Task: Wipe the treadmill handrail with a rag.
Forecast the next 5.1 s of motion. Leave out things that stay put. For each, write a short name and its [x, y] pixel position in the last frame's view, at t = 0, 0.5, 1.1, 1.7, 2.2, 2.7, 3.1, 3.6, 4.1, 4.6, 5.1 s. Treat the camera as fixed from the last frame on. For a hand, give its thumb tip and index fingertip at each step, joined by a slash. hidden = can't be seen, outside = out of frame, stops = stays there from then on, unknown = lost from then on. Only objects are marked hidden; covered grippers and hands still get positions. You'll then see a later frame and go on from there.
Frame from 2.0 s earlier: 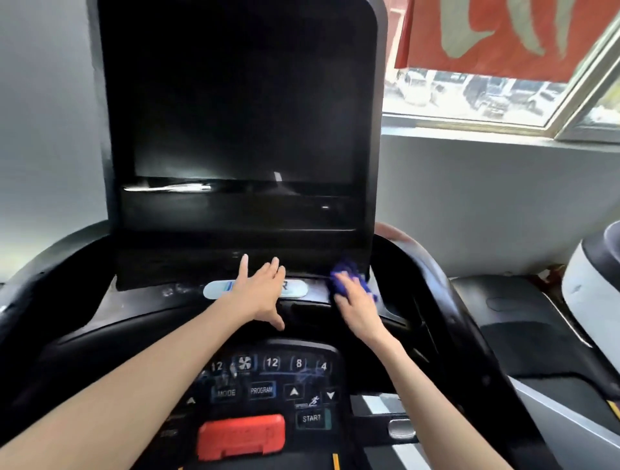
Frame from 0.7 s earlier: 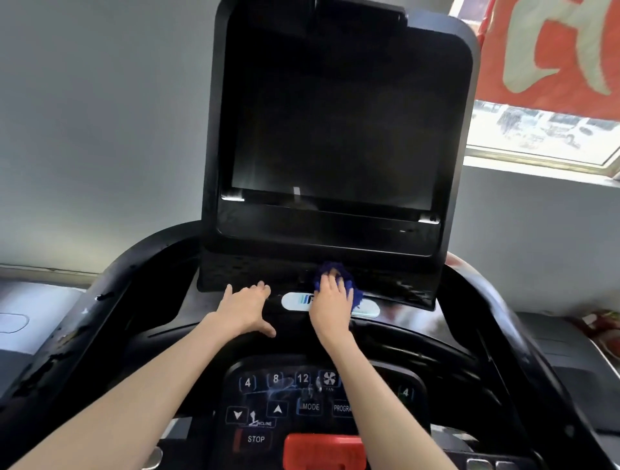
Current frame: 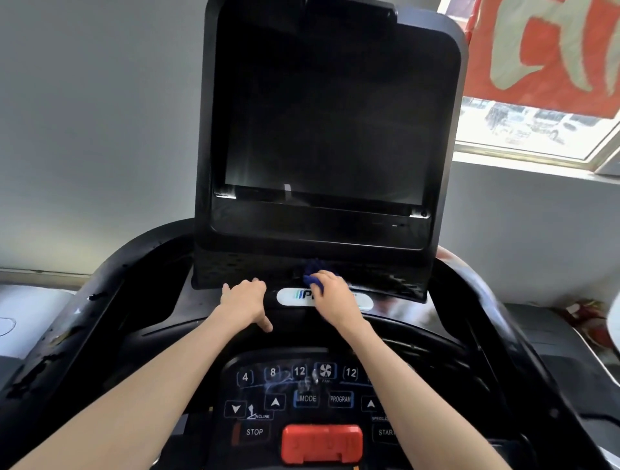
blue cleaning rag: [314, 280] [329, 278] [322, 279] [347, 281] [393, 277] [298, 269] [217, 265] [223, 276] [169, 258] [61, 291] [58, 288]
left hand: [272, 329]/[260, 286] [272, 328]/[260, 288] [271, 327]/[260, 295] [272, 328]/[260, 294] [270, 328]/[258, 289] [240, 324]/[229, 275] [202, 346]/[181, 288] [202, 344]/[181, 288] [118, 326]/[70, 292] [82, 350]/[56, 333] [81, 346]/[57, 328]
right hand: [315, 284]/[312, 275] [333, 283]/[330, 280] [330, 290]/[323, 281] [355, 293]/[350, 278] [377, 286]/[391, 269] [285, 285]/[286, 260] [216, 289]/[209, 262] [215, 296]/[209, 274] [180, 266]/[174, 255] [60, 311]/[48, 305] [58, 302]/[55, 311]

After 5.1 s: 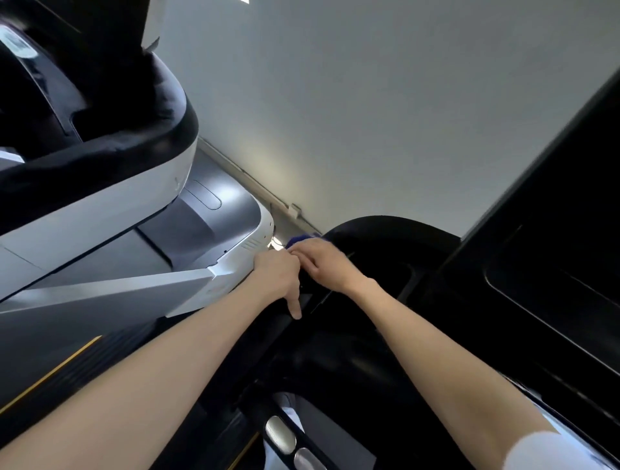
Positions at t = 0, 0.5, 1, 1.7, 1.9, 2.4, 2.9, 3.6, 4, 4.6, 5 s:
blue cleaning rag: [301, 240] [358, 213] [409, 216] [368, 214] [320, 238] [297, 262] [208, 333] [186, 346] [196, 341] [223, 320] [189, 348]
left hand: [301, 312]/[288, 278] [304, 313]/[285, 281] [302, 314]/[286, 283] [302, 313]/[278, 284] [305, 313]/[269, 265] [227, 402]/[206, 317] [212, 405]/[177, 379] [223, 404]/[178, 359] [221, 403]/[175, 360] [221, 408]/[170, 364] [223, 407]/[175, 361]
right hand: [297, 254]/[289, 258] [344, 222]/[345, 217] [395, 224]/[405, 214] [358, 228]/[358, 214] [317, 251]/[309, 235] [287, 272]/[285, 255] [201, 357]/[193, 341] [179, 380]/[174, 363] [198, 367]/[190, 348] [207, 347]/[204, 327] [182, 379]/[175, 352]

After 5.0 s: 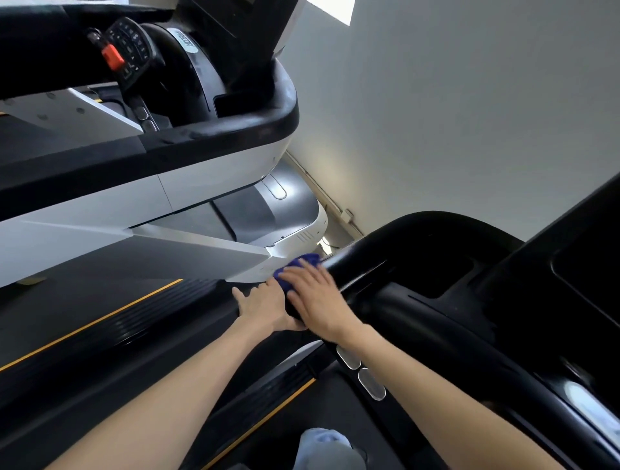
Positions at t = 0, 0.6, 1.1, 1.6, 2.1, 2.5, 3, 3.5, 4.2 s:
blue cleaning rag: [295, 268] [326, 250] [385, 236] [344, 299] [399, 282] [401, 283] [446, 287] [460, 275] [456, 277]
left hand: [308, 322]/[273, 284] [308, 324]/[271, 287] [308, 322]/[273, 284] [308, 324]/[271, 284] [308, 324]/[273, 289] [357, 291]/[341, 250] [380, 301]/[385, 297] [418, 329]/[421, 280] [409, 334]/[417, 289]
right hand: [291, 287]/[282, 272] [312, 261]/[309, 252] [383, 262]/[394, 236] [334, 317]/[348, 295] [406, 308]/[413, 278] [383, 306]/[382, 272] [445, 303]/[446, 280] [458, 290]/[461, 272] [444, 289]/[446, 272]

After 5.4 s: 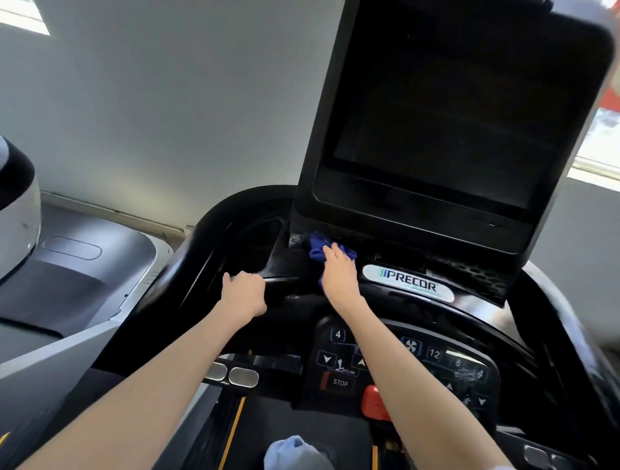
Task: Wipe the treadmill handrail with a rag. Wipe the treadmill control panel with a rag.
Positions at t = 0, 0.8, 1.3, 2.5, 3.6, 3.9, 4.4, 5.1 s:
blue cleaning rag: [327, 250] [311, 233] [307, 215] [351, 288] [394, 330] [412, 341] [402, 350] [388, 337]
left hand: [254, 299]/[253, 289] [257, 292]/[252, 283] [258, 296]/[254, 288] [278, 312]/[288, 305] [318, 321]/[331, 301] [317, 323]/[330, 304] [307, 331]/[330, 303] [313, 331]/[325, 305]
right hand: [330, 266]/[328, 243] [323, 252]/[313, 226] [305, 225]/[292, 203] [356, 278]/[350, 266] [402, 384]/[387, 336] [420, 390]/[405, 347] [427, 390]/[403, 357] [391, 319]/[390, 316]

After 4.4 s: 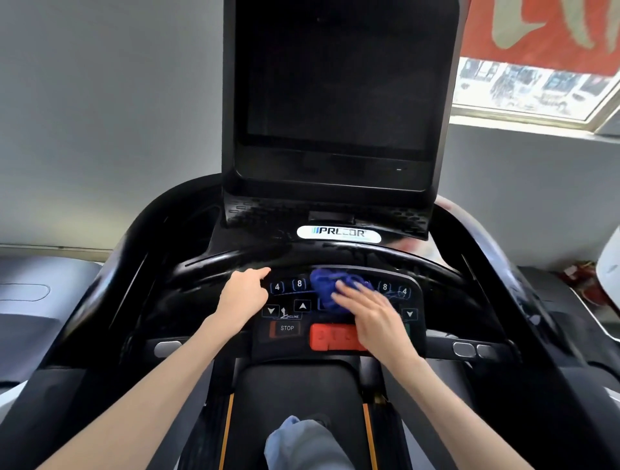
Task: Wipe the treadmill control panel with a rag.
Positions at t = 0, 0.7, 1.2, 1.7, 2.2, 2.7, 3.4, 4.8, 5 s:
blue cleaning rag: [335, 287] [322, 279] [294, 280] [364, 260] [331, 254] [311, 257] [383, 262] [368, 309] [411, 295]
left hand: [247, 289]/[268, 263] [255, 290]/[264, 266] [256, 281]/[265, 265] [256, 282]/[256, 273] [255, 281]/[252, 282] [256, 281]/[254, 280] [285, 276]/[284, 254] [303, 272]/[323, 260] [305, 272]/[324, 258]
right hand: [361, 314]/[337, 292] [320, 262]/[322, 262] [290, 265]/[294, 265] [368, 239]/[374, 254] [331, 260]/[335, 251] [312, 258]/[311, 250] [383, 262]/[385, 262] [364, 319]/[375, 313] [406, 291]/[417, 289]

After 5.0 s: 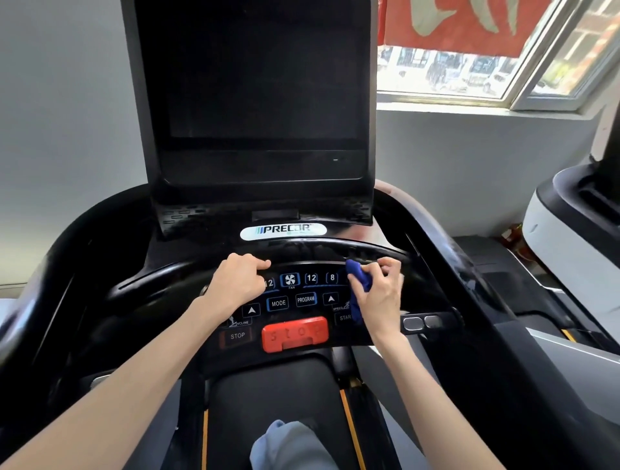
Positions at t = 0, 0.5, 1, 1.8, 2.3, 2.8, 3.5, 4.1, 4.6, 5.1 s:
blue cleaning rag: [357, 281] [365, 267] [360, 276] [342, 270] [358, 256] [309, 277] [346, 277] [379, 292] [335, 327] [355, 286]
left hand: [249, 276]/[269, 258] [257, 276]/[269, 259] [259, 275]/[270, 260] [260, 277]/[272, 258] [262, 274]/[272, 260] [262, 276]/[271, 258] [262, 279]/[271, 258] [264, 278]/[271, 258] [261, 280]/[270, 257] [258, 281]/[271, 259]
right hand: [352, 278]/[362, 274] [366, 265]/[364, 255] [361, 282]/[359, 268] [337, 279]/[340, 260] [355, 263]/[357, 246] [301, 293]/[302, 271] [345, 282]/[347, 262] [378, 282]/[383, 268] [332, 335]/[332, 310] [356, 297]/[361, 275]

